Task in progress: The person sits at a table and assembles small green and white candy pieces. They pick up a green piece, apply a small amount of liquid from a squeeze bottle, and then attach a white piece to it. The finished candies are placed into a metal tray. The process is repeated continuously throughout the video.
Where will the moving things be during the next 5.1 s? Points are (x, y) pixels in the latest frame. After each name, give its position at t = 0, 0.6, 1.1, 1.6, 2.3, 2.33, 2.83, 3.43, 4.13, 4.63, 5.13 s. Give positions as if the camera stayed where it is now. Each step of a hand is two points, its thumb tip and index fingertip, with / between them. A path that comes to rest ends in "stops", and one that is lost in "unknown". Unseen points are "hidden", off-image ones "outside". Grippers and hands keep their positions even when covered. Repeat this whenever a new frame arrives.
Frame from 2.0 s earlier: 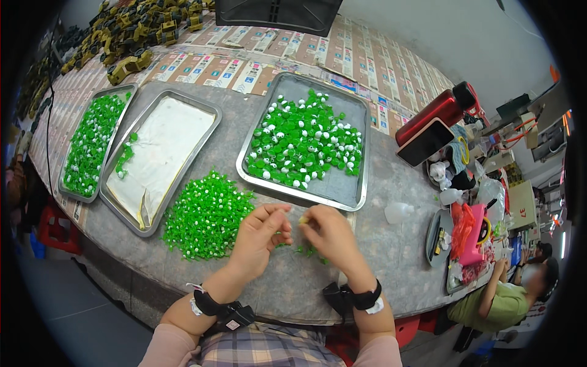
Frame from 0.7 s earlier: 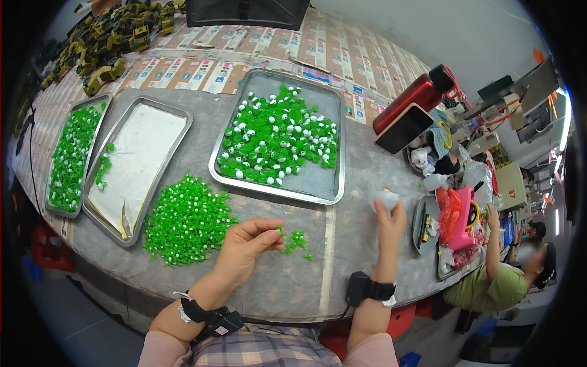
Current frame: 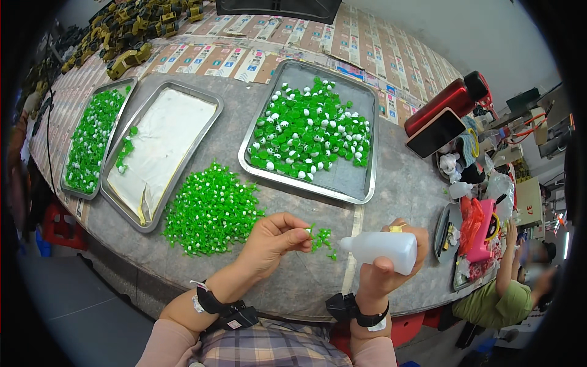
translucent squeeze bottle: (382, 250) (379, 246) (389, 250) (376, 245) (405, 206) stops
white and green round piece: hidden hidden hidden hidden hidden hidden (343, 159) (320, 228) (325, 229) (322, 235) (320, 238)
left hand: (303, 231)/(304, 228) (303, 232)/(305, 231) (305, 234)/(305, 229) (303, 234)/(304, 227) (299, 227)/(301, 222) (299, 228)/(301, 222) (297, 226)/(298, 222) (300, 226)/(301, 225) (302, 227)/(302, 223) (310, 240)/(309, 235) (309, 242)/(307, 238)
right hand: (368, 270)/(397, 231) (361, 262)/(393, 228) (394, 264)/(400, 238) (373, 258)/(392, 228) (418, 202)/(433, 192) (418, 197)/(434, 186) (339, 171)/(345, 158) (320, 230)/(322, 222) (329, 233)/(330, 220) (326, 237)/(323, 223) (328, 242)/(321, 231)

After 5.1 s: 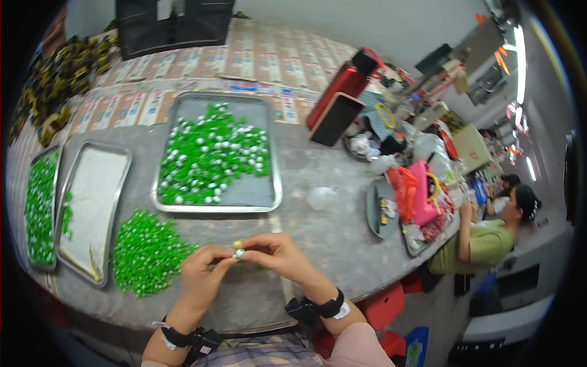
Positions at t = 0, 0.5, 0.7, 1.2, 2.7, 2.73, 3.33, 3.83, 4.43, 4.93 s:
small green piece: (235, 255) (224, 253) (222, 252) (226, 252) (226, 254) (226, 254) (228, 253) (232, 255) (191, 240) hidden
white and green round piece: (239, 253) (230, 250) (228, 250) (231, 249) (230, 251) (230, 251) (232, 250) (238, 252) (195, 236) hidden
small black and yellow tool: (383, 212) (383, 212) (390, 198) (352, 192) (343, 192) (343, 192) (344, 193) (361, 203) (378, 214) (378, 214)
left hand: (231, 259)/(227, 256) (221, 256)/(221, 253) (221, 256)/(220, 253) (223, 256)/(222, 254) (224, 257)/(222, 253) (224, 257)/(222, 253) (226, 257)/(224, 253) (230, 260)/(228, 255) (187, 243)/(186, 239) (74, 226)/(67, 218)
right hand: (247, 255)/(238, 246) (384, 204)/(388, 201) (390, 202)/(391, 198) (345, 195)/(353, 188) (341, 193)/(347, 200) (341, 193)/(347, 200) (341, 193)/(347, 200) (387, 199)/(391, 207) (511, 274)/(488, 216) (495, 294)/(475, 282)

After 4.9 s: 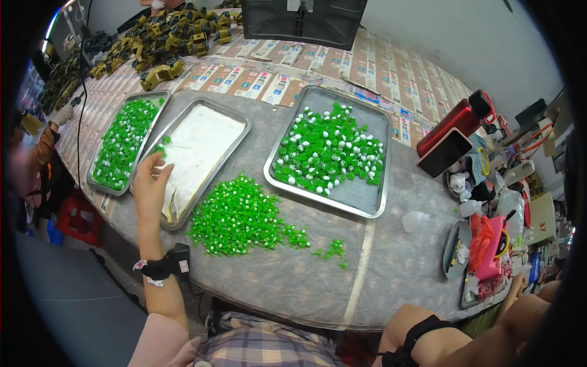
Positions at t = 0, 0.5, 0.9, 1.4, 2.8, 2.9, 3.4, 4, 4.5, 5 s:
translucent squeeze bottle: (415, 222) (415, 222) (415, 222) (415, 222) (415, 222) (414, 219) (419, 220) (385, 255) (377, 256) (382, 254)
left hand: (169, 166)/(163, 156) (341, 263)/(343, 254) (342, 263)/(346, 254) (341, 256)/(342, 251) (344, 267)/(343, 264) (349, 263)/(349, 259) (314, 242)/(323, 239) (314, 242)/(317, 239) stops

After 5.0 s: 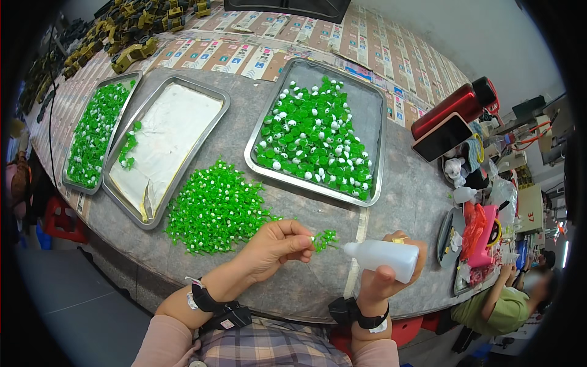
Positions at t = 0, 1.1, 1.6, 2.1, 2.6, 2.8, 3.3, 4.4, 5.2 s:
translucent squeeze bottle: (385, 258) (378, 257) (428, 201) (423, 205) (416, 209) stops
white and green round piece: hidden hidden hidden hidden (328, 230) (321, 236) (325, 234) (319, 240) hidden
left hand: (307, 238)/(307, 239) (306, 241)/(305, 235) (303, 234)/(305, 228) (302, 232)/(301, 227) (311, 247)/(313, 241) (310, 246)/(313, 239) (301, 232)/(304, 229) (309, 247)/(308, 241) (277, 221)/(286, 213)
right hand: (378, 274)/(398, 245) (378, 272)/(392, 248) (419, 204)/(426, 193) (381, 166)/(385, 157) (333, 237)/(340, 227) (321, 246)/(326, 234) (329, 239)/(332, 226) (323, 243)/(318, 231) (328, 247)/(330, 243)

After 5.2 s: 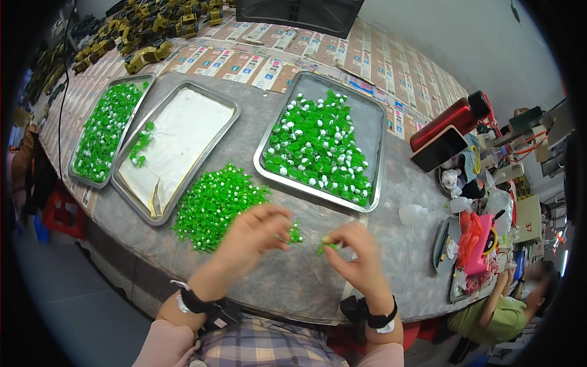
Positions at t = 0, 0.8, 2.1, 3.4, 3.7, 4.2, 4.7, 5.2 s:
translucent squeeze bottle: (411, 215) (415, 213) (382, 252) (414, 215) stops
small green piece: (323, 245) (322, 243) (315, 237) stops
white and green round piece: hidden hidden hidden hidden hidden (359, 192) (323, 235) (321, 236)
left hand: (282, 220)/(291, 215) (313, 243)/(320, 237) (308, 236)/(309, 237) (307, 237)/(307, 230) stops
right hand: (330, 248)/(331, 244) (410, 214)/(419, 206) (375, 264)/(396, 240) (414, 216)/(424, 207) (422, 208)/(436, 197) (356, 204)/(360, 193) (327, 240)/(326, 227) (325, 242)/(328, 230)

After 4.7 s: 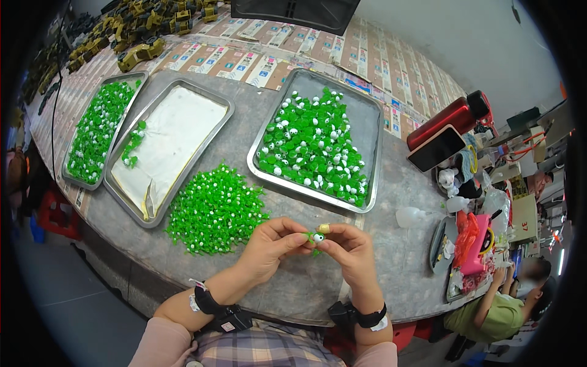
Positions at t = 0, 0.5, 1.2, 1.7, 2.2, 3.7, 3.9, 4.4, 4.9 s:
translucent squeeze bottle: (409, 217) (409, 217) (409, 217) (409, 217) (409, 217) (371, 260) (368, 259) (374, 255) (372, 262)
white and green round piece: (318, 238) (317, 238) (315, 238) (150, 153) stops
small green piece: hidden hidden hidden (313, 250) (327, 257) (308, 241) (308, 240) (308, 240) hidden
left hand: (301, 236)/(303, 232) (304, 238)/(305, 234) (295, 233)/(295, 230) (234, 197)/(243, 189) (320, 267)/(326, 258) (302, 241)/(302, 238) stops
right hand: (322, 243)/(322, 230) (321, 245)/(324, 232) (331, 245)/(330, 235) (318, 255)/(320, 247) (328, 258)/(328, 249) (370, 272)/(385, 253) (365, 271)/(382, 252) (369, 267)/(391, 246) (365, 271)/(383, 248)

